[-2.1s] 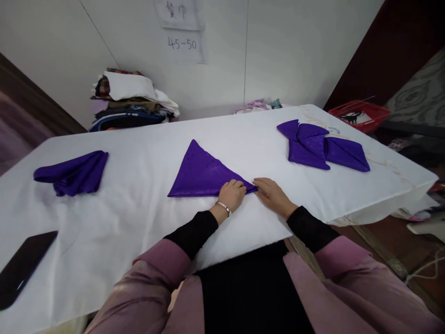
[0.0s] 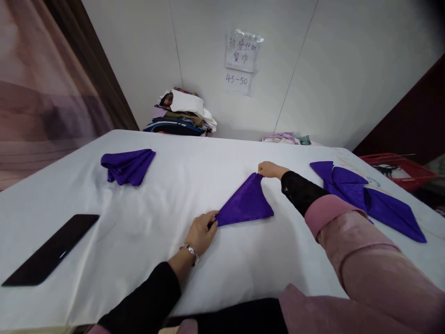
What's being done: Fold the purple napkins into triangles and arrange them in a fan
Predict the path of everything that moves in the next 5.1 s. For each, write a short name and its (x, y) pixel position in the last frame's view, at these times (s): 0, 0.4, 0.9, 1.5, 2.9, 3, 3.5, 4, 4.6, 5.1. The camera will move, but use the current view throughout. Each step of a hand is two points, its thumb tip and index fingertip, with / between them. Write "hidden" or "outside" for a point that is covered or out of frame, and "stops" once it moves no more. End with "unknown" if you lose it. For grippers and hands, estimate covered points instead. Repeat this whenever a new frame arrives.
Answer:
left hand: (215, 222)/(219, 213) (216, 221)/(217, 212) (216, 220)/(216, 215) (214, 218)/(212, 227) (214, 218)/(213, 225) (215, 218)/(213, 225) (246, 220)/(242, 201) (244, 219)/(232, 200) (242, 218)/(232, 200) (233, 210)/(230, 204)
right hand: (262, 173)/(260, 177) (255, 172)/(253, 175) (251, 173)/(251, 175) (257, 172)/(258, 169) (228, 206)/(232, 192) (226, 210)/(231, 194) (231, 211)/(230, 196) (244, 208)/(247, 194) (245, 223)/(244, 202) (247, 219)/(239, 211)

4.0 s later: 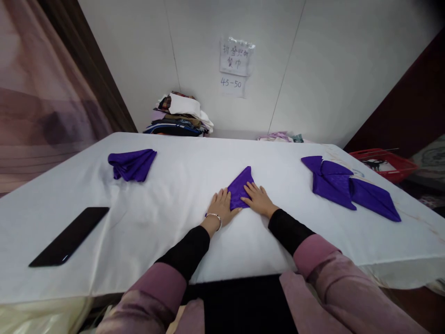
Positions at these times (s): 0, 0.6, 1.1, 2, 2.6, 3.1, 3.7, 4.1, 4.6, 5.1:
purple cloth napkin: (240, 189) (240, 188) (242, 188) (244, 198) (245, 197) (242, 197) (243, 197) (240, 198) (241, 198) (245, 200)
left hand: (241, 207)/(229, 192) (239, 207)/(230, 193) (231, 200)/(228, 196) (238, 215)/(238, 218) (239, 184)/(233, 189) (230, 185)/(228, 188) (232, 182)/(229, 187) (224, 185)/(223, 187) (224, 180)/(222, 180) (235, 188)/(239, 185)
right hand: (241, 198)/(243, 186) (241, 209)/(240, 193) (244, 207)/(236, 201) (244, 220)/(239, 208) (243, 221)/(235, 213) (243, 222)/(234, 211) (244, 222)/(235, 211) (244, 223)/(235, 214) (242, 236)/(233, 220) (241, 235)/(232, 218)

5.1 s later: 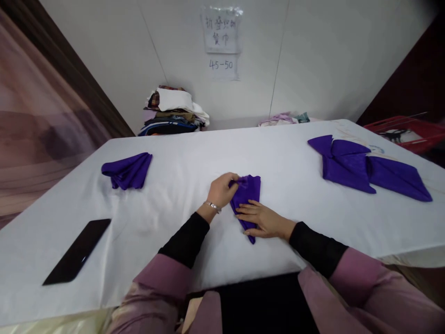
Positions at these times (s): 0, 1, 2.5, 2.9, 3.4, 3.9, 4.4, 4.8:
purple cloth napkin: (247, 197) (252, 203) (243, 144) (259, 216) (256, 214) (259, 211) (255, 208) (244, 212)
left hand: (235, 185)/(239, 182) (249, 220)/(253, 222) (243, 115)/(235, 115) (250, 243)/(260, 248) (250, 240)/(254, 240) (260, 197)/(255, 197) (257, 218)/(253, 218) (230, 212)/(225, 214)
right hand: (245, 235)/(235, 218) (263, 263)/(249, 250) (260, 168)/(264, 156) (284, 183)/(282, 176) (272, 249)/(263, 222) (272, 235)/(273, 206) (266, 232)/(266, 200) (259, 235)/(254, 206)

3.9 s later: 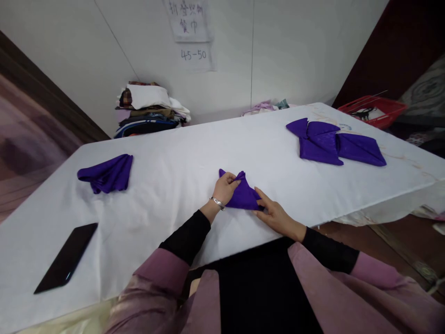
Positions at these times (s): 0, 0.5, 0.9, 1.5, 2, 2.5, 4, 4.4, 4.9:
purple cloth napkin: (242, 194) (237, 190) (229, 196) (231, 191) (239, 198) (244, 205) (243, 202) (244, 203) (234, 207)
left hand: (242, 181)/(237, 182) (239, 198)/(235, 199) (214, 197)/(211, 201) (233, 210)/(233, 209) (244, 217)/(243, 214) (227, 190)/(226, 190) (241, 222)/(246, 213) (233, 219)/(243, 211) (240, 233)/(231, 208)
right hand: (255, 212)/(255, 188) (249, 210)/(247, 182) (244, 214)/(237, 190) (238, 216)/(235, 185) (245, 227)/(239, 207) (262, 221)/(257, 213) (269, 196)/(265, 194) (270, 218)/(265, 216) (231, 203)/(232, 202)

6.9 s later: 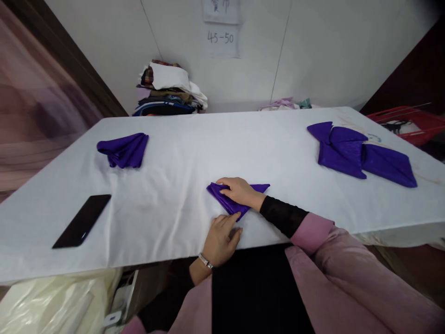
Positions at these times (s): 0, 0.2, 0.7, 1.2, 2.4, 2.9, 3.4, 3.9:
purple cloth napkin: (236, 200) (235, 200) (235, 200) (236, 200) (234, 200) (234, 199) (235, 197) (242, 192)
left hand: (240, 229)/(242, 213) (240, 229)/(241, 211) (209, 197)/(210, 186) (204, 193)/(211, 191) (211, 189)/(209, 191) (211, 190)/(212, 188) (208, 188)/(210, 189) (218, 204)/(219, 207)
right hand: (222, 191)/(215, 185) (223, 189)/(216, 182) (222, 188)/(218, 182) (221, 190)/(216, 183) (231, 192)/(225, 183) (258, 189)/(254, 185) (261, 182)/(259, 183) (275, 203)/(267, 205)

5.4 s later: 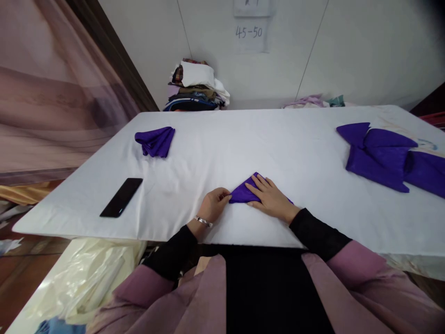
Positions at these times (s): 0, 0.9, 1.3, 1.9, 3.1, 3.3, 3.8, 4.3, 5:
left hand: (231, 196)/(231, 197) (234, 193)/(237, 192) (237, 192)/(237, 189) (242, 188)/(243, 182) (257, 175)/(256, 175) (256, 174)/(255, 168) (256, 175)/(258, 167) (255, 172)/(255, 165) (246, 171)/(249, 167)

